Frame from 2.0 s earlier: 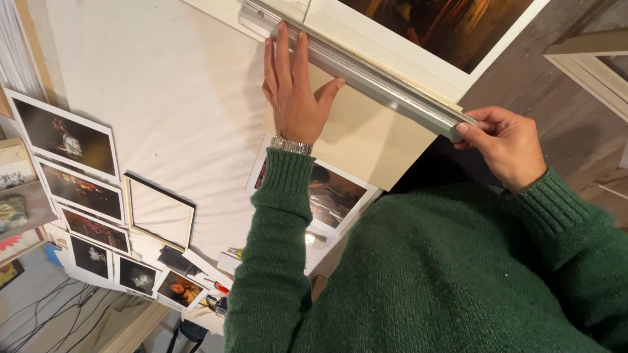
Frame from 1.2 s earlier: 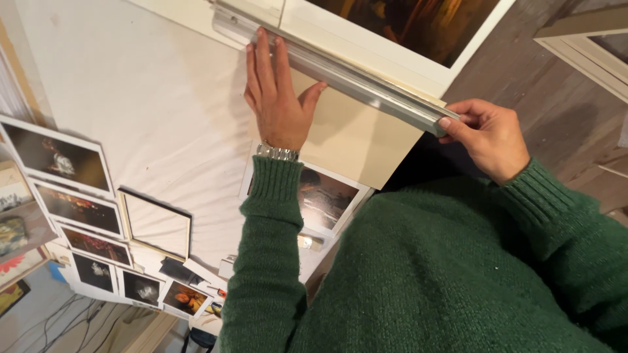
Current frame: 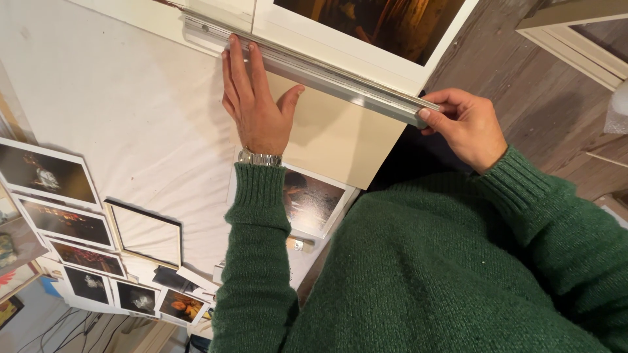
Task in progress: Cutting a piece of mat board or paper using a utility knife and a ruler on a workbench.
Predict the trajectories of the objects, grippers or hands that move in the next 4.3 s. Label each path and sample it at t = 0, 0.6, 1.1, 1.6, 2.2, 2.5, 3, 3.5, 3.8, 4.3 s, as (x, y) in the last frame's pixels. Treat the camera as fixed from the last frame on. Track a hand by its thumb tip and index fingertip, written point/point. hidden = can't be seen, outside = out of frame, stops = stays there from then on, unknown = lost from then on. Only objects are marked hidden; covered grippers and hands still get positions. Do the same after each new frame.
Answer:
yellow and black utility knife: (208, 269) (208, 269) (202, 277) (307, 170) (560, 21) (555, 24) (543, 10) outside outside (541, 14)
long metal ruler: (310, 69) (359, 16) (359, 16) (359, 16) (359, 16) (359, 16) outside outside (333, 2) (337, 2)
left hand: (302, 86)/(249, 43) (218, 200)/(198, 200) (252, 237)/(247, 250) (357, 155)/(322, 139) (377, 79)/(351, 50) (369, 45)/(328, 0) (377, 37)/outside (379, 37)/outside (381, 38)/outside (386, 35)/outside
right hand: (425, 112)/(422, 102) (481, 138)/(493, 122) (440, 133)/(454, 116) (366, 157)/(349, 118) (538, 34)/(507, 24) (542, 38)/(511, 31) (526, 33)/(498, 27) outside (546, 10)/(523, 7) (483, 63)/(492, 47)

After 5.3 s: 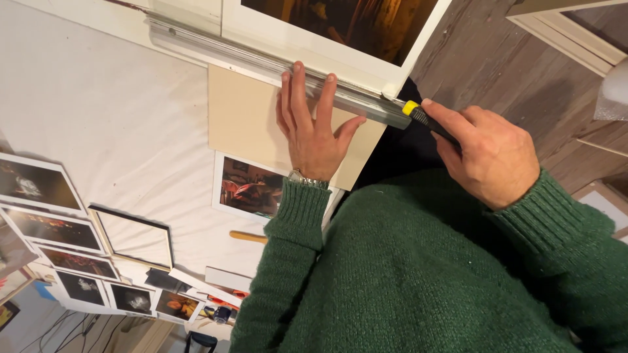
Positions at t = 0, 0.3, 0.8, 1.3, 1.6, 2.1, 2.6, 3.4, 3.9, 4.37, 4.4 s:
yellow and black utility knife: (424, 118) (424, 118) (421, 115) (428, 117) (425, 119) (300, 69) (284, 60) (287, 56) (284, 55) (367, 93) (372, 94)
long metal ruler: (281, 71) (281, 71) (276, 71) (281, 72) (273, 73) (258, 70) (246, 72) (253, 72) (256, 71) (267, 77) (267, 77)
left hand: (366, 115)/(329, 76) (365, 115)/(312, 80) (364, 113)/(311, 83) (367, 111)/(295, 78) (367, 112)/(295, 78) (353, 105)/(293, 72) (352, 103)/(287, 73) (361, 110)/(290, 72) stops
right hand: (436, 137)/(428, 101) (439, 141)/(429, 103) (438, 136)/(425, 101) (447, 139)/(429, 105) (442, 140)/(429, 105) (325, 90)/(304, 54) (310, 75)/(286, 40) (312, 73)/(292, 42) (311, 71)/(290, 41) (388, 111)/(367, 78) (393, 114)/(372, 81)

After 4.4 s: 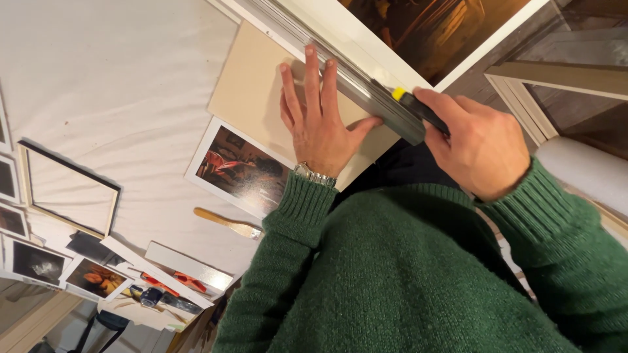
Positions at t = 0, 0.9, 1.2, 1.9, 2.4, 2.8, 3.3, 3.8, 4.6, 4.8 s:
yellow and black utility knife: (412, 104) (425, 117) (436, 127) (447, 136) (447, 136) (381, 66) (326, 43) (417, 53) (429, 113) (382, 80)
long metal ruler: (323, 57) (328, 60) (325, 61) (326, 61) (326, 62) (329, 55) (316, 51) (343, 72) (363, 67) (347, 59)
left hand: (380, 119)/(328, 61) (385, 123)/(327, 60) (384, 121)/(327, 60) (386, 119)/(327, 59) (386, 118)/(326, 59) (384, 119)/(328, 56) (382, 116)/(321, 56) (387, 112)/(330, 61) (419, 110)/(327, 47) (418, 113)/(329, 44)
right hand: (428, 128)/(418, 91) (441, 143)/(433, 107) (449, 150)/(442, 114) (461, 157)/(454, 123) (466, 158)/(454, 124) (395, 89)/(392, 54) (350, 65)/(339, 29) (426, 82)/(433, 50) (451, 139)/(428, 101) (408, 100)/(377, 66)

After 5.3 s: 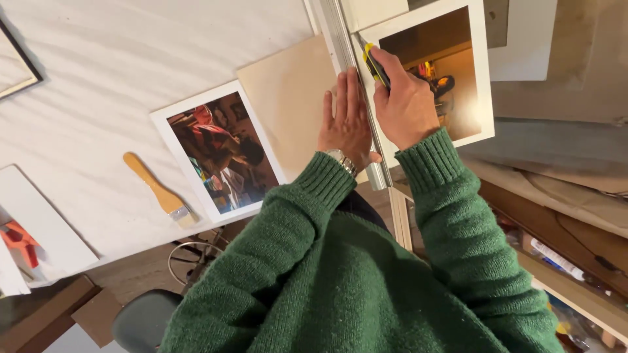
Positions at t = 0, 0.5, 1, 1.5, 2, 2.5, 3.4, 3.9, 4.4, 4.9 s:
yellow and black utility knife: (374, 63) (370, 59) (388, 129) (406, 185) (435, 213) (393, 104) (373, 52) (395, 134) (413, 186) (429, 227)
long metal ruler: (353, 78) (357, 86) (362, 107) (365, 117) (364, 110) (361, 97) (363, 89) (358, 93) (357, 90) (352, 96)
left hand: (376, 160)/(357, 84) (382, 164)/(358, 83) (383, 160)/(356, 83) (381, 160)/(349, 82) (384, 161)/(347, 84) (383, 162)/(356, 82) (384, 156)/(359, 75) (380, 160)/(354, 78) (379, 159)/(350, 76) (375, 155)/(346, 75)
right hand: (380, 81)/(377, 46) (381, 78)/(374, 49) (397, 145)/(390, 119) (414, 202)/(407, 176) (440, 231)/(437, 202) (397, 127)/(399, 95) (378, 72)/(374, 43) (402, 158)/(400, 127) (421, 207)/(416, 176) (433, 247)/(431, 220)

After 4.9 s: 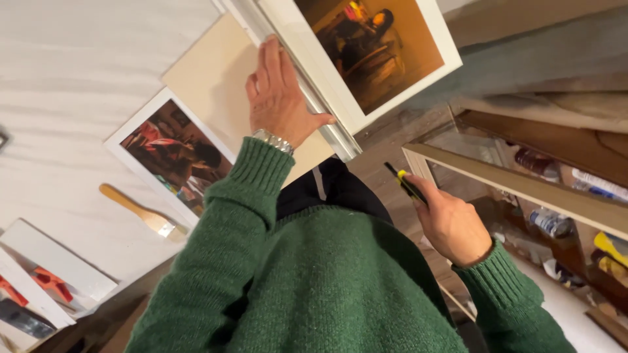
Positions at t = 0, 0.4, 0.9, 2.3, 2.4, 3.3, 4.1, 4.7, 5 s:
yellow and black utility knife: (408, 185) (325, 81) (271, 19) (362, 153) (374, 163) (277, 15) (318, 79) (387, 177) (376, 138)
long metal ruler: (290, 69) (288, 65) (284, 58) (299, 82) (298, 82) (301, 63) (308, 69) (309, 78) (307, 74)
right hand: (416, 205)/(409, 177) (340, 104)/(327, 68) (288, 40)/(271, 6) (376, 167)/(363, 143) (387, 177)/(375, 156) (292, 38)/(279, 2) (334, 99)/(318, 74) (401, 194)/(389, 173) (389, 166)/(377, 131)

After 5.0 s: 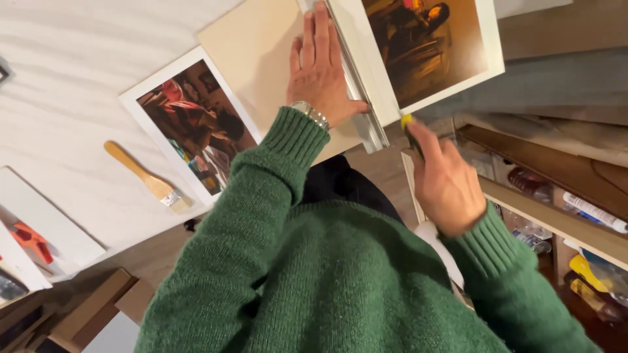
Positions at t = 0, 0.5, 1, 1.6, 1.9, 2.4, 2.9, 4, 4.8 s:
yellow and black utility knife: (409, 131) outside (350, 21) (411, 189) (400, 129) outside (362, 46) (357, 13) (358, 31)
long metal ruler: (345, 57) (343, 40) (344, 49) (347, 59) (347, 54) (340, 39) (340, 35) (331, 18) (337, 29)
left hand: (371, 109)/(322, 21) (374, 110)/(333, 16) (372, 110)/(332, 19) (373, 111)/(326, 24) (371, 110)/(329, 24) (372, 111)/(334, 23) (370, 110)/(335, 19) (372, 106)/(328, 14) (372, 110)/(331, 14)
right hand: (417, 161)/(413, 124) (351, 26)/outside (359, 46)/(354, 14) (425, 203)/(416, 181) (409, 157)/(403, 125) (352, 28)/outside (373, 70)/(364, 38) (365, 42)/outside (368, 56)/(362, 22)

